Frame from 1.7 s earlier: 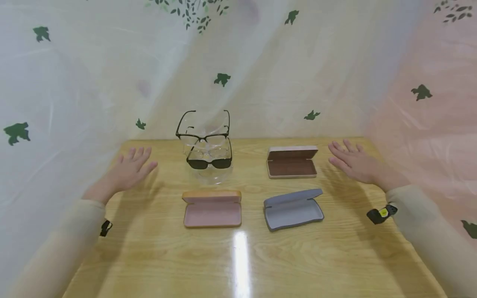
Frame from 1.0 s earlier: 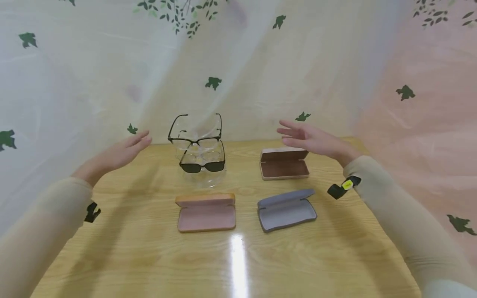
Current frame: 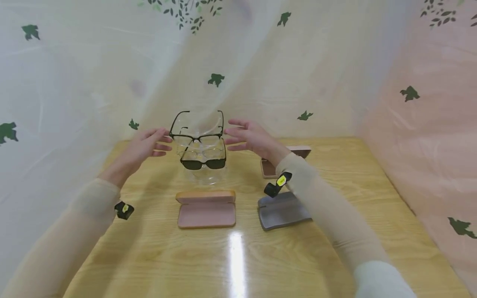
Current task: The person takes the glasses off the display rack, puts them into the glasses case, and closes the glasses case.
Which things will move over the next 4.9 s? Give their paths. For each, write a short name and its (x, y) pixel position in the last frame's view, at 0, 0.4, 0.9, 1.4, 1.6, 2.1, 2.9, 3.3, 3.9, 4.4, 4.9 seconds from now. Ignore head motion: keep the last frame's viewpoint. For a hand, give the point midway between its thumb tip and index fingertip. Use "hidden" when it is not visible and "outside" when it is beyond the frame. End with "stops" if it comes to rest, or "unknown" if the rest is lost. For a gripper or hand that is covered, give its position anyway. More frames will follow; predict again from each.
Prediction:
black-framed eyeglasses: (196, 138) (195, 137) (195, 137) (193, 133) (192, 131) (207, 146) (233, 183) (235, 187) (234, 188) (232, 183) (232, 182)
left hand: (169, 131) (170, 132) (170, 132) (167, 129) (166, 128) (176, 144) (201, 181) (204, 184) (203, 182) stops
right hand: (229, 126) (223, 126) (223, 126) (221, 121) (222, 119) (235, 132) (258, 173) (260, 181) (257, 186) (255, 180) (254, 178)

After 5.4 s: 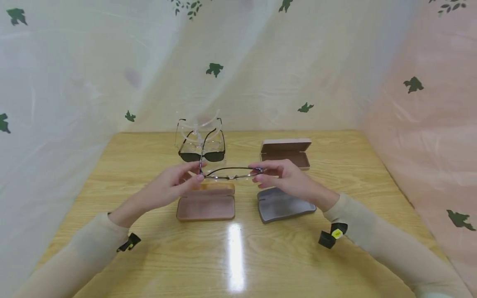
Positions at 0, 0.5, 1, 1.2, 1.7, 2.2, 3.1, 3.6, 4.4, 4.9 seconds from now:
black-framed eyeglasses: (231, 176) (229, 175) (230, 175) (231, 176) (231, 179) (230, 178) (214, 201) (210, 203) (204, 203) (204, 204)
left hand: (206, 172) (204, 164) (203, 161) (208, 164) (215, 176) (209, 176) (192, 203) (188, 204) (182, 202) (179, 201)
right hand: (254, 173) (252, 168) (253, 169) (253, 170) (252, 170) (251, 170) (236, 195) (235, 197) stops

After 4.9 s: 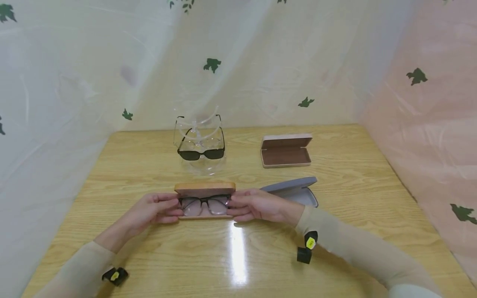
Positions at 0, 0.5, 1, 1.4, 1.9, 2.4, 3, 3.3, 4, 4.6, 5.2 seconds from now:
left hand: (179, 200) (177, 197) (176, 193) (177, 188) (176, 187) (175, 186) (176, 186) (176, 187) (175, 188) stops
right hand: (233, 198) (234, 199) (238, 199) (235, 194) (231, 188) (227, 182) (227, 182) (227, 183) stops

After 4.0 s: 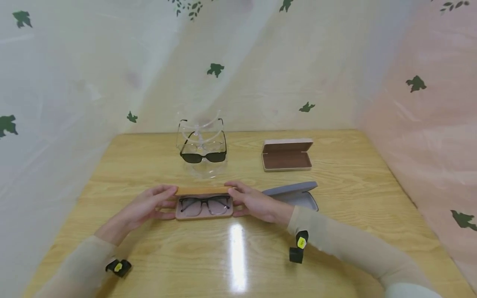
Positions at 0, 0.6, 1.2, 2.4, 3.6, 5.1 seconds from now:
left hand: (177, 190) (178, 192) (178, 194) (178, 199) (171, 144) (178, 147)
right hand: (227, 187) (226, 186) (227, 189) (227, 195) (228, 141) (223, 143)

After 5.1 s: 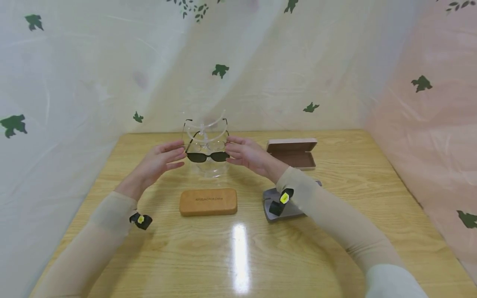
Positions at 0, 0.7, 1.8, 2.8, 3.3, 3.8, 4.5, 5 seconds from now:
thin wire-framed eyeglasses: (206, 144) (206, 150) (230, 171) (242, 174) (244, 174) (248, 179) stops
left hand: (184, 146) (185, 149) (206, 180) (220, 181) (221, 181) (224, 183) (222, 181) (218, 168)
right hand: (227, 143) (228, 146) (258, 163) (268, 167) (268, 165) (262, 175) stops

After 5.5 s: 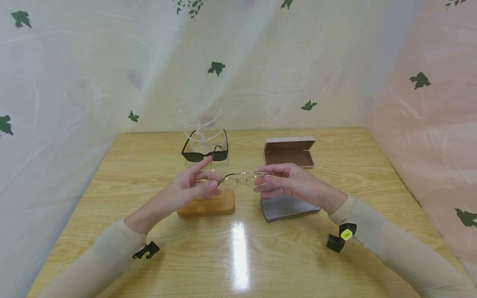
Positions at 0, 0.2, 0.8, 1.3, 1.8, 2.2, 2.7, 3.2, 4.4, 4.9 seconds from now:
thin wire-framed eyeglasses: (242, 180) (242, 180) (243, 178) (244, 179) (255, 180) (274, 194) (285, 199) stops
left hand: (215, 170) (217, 171) (224, 180) (224, 182) (235, 183) (254, 199) (268, 205) (267, 202) (259, 198) (262, 192)
right hand: (260, 176) (260, 176) (261, 174) (261, 177) (274, 181) (295, 194) (307, 199) (310, 200) (322, 191) (322, 184)

